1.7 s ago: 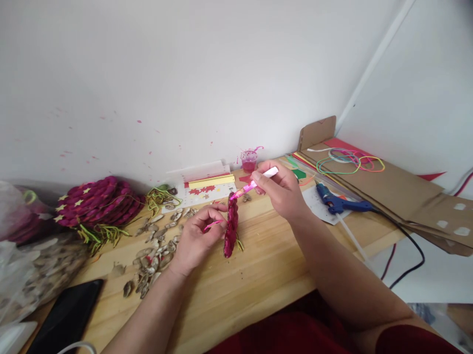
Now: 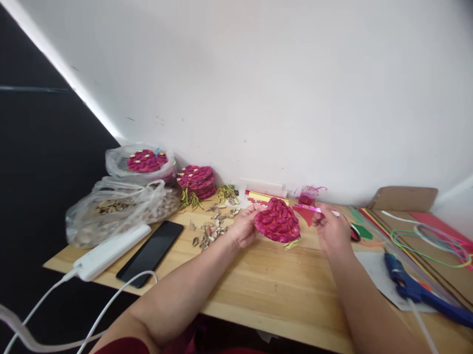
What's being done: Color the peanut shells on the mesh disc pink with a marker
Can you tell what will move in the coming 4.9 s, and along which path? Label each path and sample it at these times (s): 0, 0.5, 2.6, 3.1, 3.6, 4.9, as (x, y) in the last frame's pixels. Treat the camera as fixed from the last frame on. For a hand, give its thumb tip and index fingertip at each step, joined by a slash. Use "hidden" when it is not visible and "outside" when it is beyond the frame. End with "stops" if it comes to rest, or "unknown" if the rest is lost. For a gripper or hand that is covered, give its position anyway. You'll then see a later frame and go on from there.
pink peanut shell disc: (278, 222) (265, 199) (194, 171) (234, 178) stops
pink and white marker: (319, 209) (316, 211) (310, 211) (330, 208) (341, 208) hidden
left hand: (267, 210)/(262, 211) (251, 190)/(244, 195) (184, 161)/(181, 162) (211, 166)/(202, 158) (287, 239)/(296, 235) (280, 235)/(281, 237)
right hand: (317, 203)/(324, 208) (316, 202)/(319, 210) (311, 204)/(314, 208) (335, 198)/(337, 208) (343, 201)/(345, 207) (436, 234)/(439, 242)

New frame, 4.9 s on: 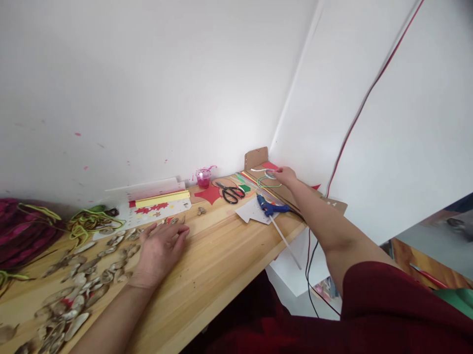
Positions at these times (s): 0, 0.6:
right hand: (271, 173)/(273, 176) (299, 213)/(302, 200)

